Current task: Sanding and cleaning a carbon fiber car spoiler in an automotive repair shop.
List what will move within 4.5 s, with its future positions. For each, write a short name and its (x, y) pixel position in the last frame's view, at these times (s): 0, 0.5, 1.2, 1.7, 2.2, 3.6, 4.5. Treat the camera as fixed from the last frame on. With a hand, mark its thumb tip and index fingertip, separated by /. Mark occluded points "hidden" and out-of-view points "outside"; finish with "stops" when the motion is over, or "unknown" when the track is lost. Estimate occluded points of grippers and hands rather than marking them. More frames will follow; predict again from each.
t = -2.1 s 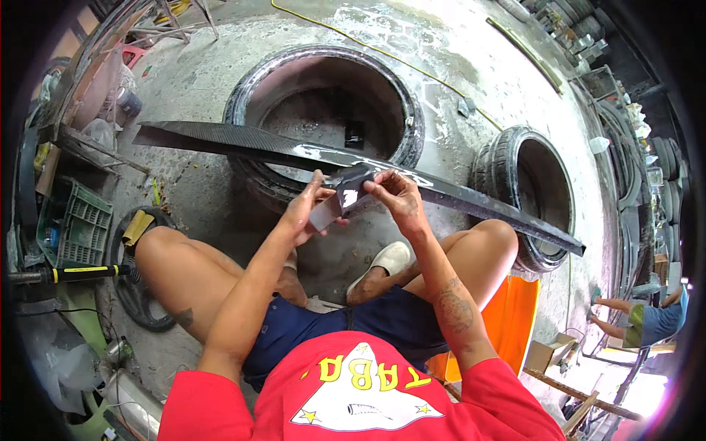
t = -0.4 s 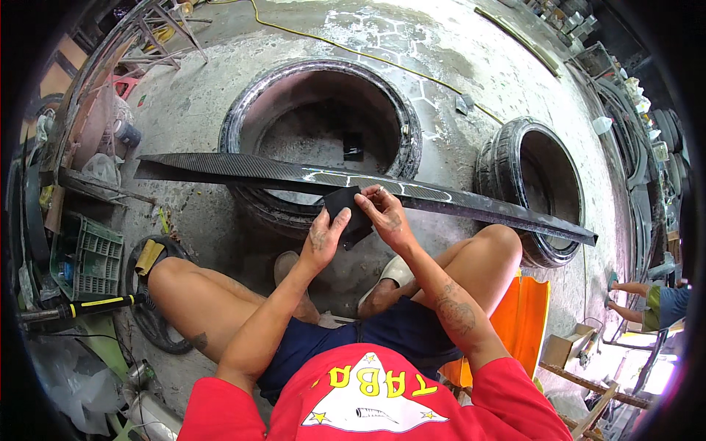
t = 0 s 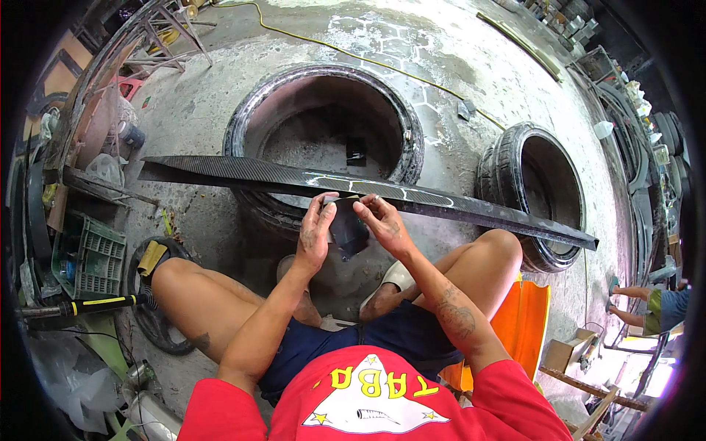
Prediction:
black sandpaper with gray sanding block: (346, 225) (356, 206) (356, 223) (355, 229) (351, 227) (351, 239) (362, 236)
left hand: (327, 204)/(336, 195) (347, 213)/(345, 201) (341, 208)/(349, 205) (352, 218)/(348, 205) (343, 209)/(347, 202) (322, 205)/(343, 211) (339, 233)/(351, 210)
right hand: (355, 208)/(358, 209) (378, 190)/(379, 190) (363, 213)/(369, 209) (356, 209)/(358, 211) (354, 213)/(357, 205) (353, 230)/(342, 207) (373, 234)/(376, 212)

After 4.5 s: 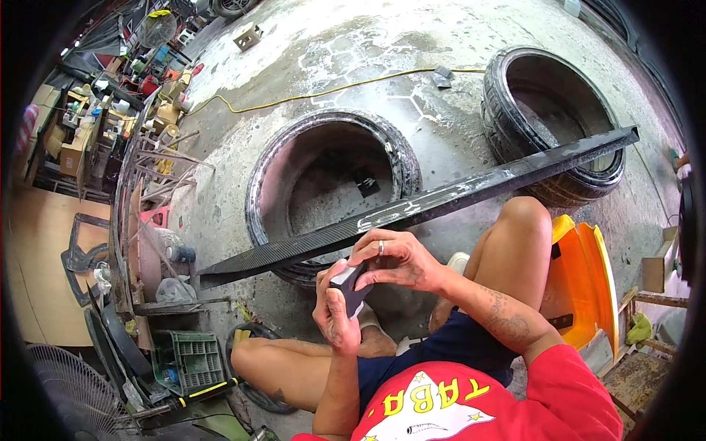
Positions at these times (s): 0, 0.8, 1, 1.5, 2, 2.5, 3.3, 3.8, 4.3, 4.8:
long carbon fiber spoiler: (413, 207) (413, 207) (413, 207) (413, 207) (418, 217) (438, 223) (457, 216) (451, 213) (444, 212) (433, 207)
black sandpaper with gray sanding block: (352, 284) (340, 280) (337, 267) (349, 244) (353, 231) (387, 232) (415, 220) (407, 223) (431, 216) (481, 189)
left hand: (329, 292)/(339, 264) (329, 275)/(332, 255) (338, 275)/(322, 256) (356, 253)/(344, 235) (355, 242)/(355, 223) (387, 242)/(396, 222) (409, 229)/(425, 211) (406, 227)/(420, 211) (423, 226)/(431, 210) (472, 205)/(481, 187)
right hand: (361, 279)/(353, 260) (353, 278)/(350, 261) (352, 291)/(350, 260) (411, 234)/(399, 199) (508, 197)/(499, 170) (514, 202)/(512, 172) (510, 202)/(510, 171) (508, 199)/(509, 168) (505, 196)/(508, 168) (506, 188)/(504, 166)

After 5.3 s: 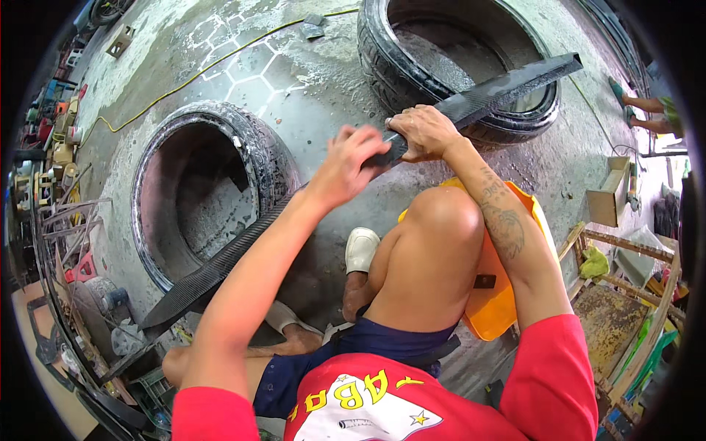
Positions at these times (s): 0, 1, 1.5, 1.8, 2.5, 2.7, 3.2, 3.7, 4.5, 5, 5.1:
long carbon fiber spoiler: (344, 176) (385, 156) (392, 156) (391, 163) (393, 150) (390, 159) (400, 152) (392, 160) (395, 151) (392, 153) (376, 166)
black sandpaper with gray sanding block: (381, 153) (390, 148) (397, 142) (365, 193) (406, 135) (381, 159) (404, 141) (429, 123) (373, 178) (371, 175) (416, 119)
left hand: (367, 176)/(381, 153) (377, 158)/(398, 141) (383, 150)/(402, 135) (359, 190)/(379, 174) (387, 152)/(404, 136) (374, 166)/(390, 150) (393, 158)/(407, 143) (410, 143)/(425, 129) (369, 178)/(392, 164) (369, 173)/(390, 160) (414, 123)/(425, 111)
right hand: (399, 156)/(398, 132) (423, 140)/(418, 120) (421, 137)/(419, 120) (430, 143)/(429, 125) (439, 125)/(432, 108) (444, 126)/(436, 113) (446, 125)/(435, 110) (438, 124)/(429, 108) (445, 124)/(434, 107) (447, 124)/(437, 107) (439, 119)/(429, 103)

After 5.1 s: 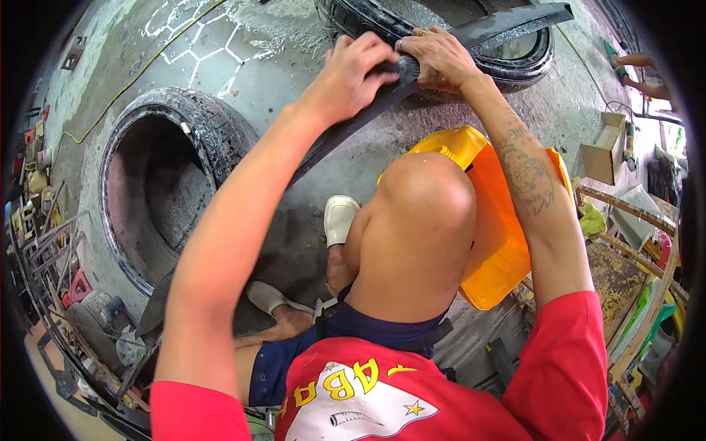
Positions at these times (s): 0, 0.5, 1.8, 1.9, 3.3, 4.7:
long carbon fiber spoiler: (344, 129) (349, 125) (323, 149) (324, 147) (228, 169) (225, 166)
black sandpaper with gray sanding block: (386, 71) (359, 96) (237, 188) (242, 186) (186, 205) (158, 235)
left hand: (384, 76)/(397, 60) (359, 103)/(368, 82) (296, 152)/(293, 132) (293, 155)/(291, 135) (185, 196)/(178, 201) (171, 206)/(165, 214)
right hand: (415, 69)/(401, 52) (421, 69)/(407, 52) (439, 76)/(422, 60) (443, 77)/(425, 61) (305, 141)/(309, 94) (298, 138)/(301, 86)

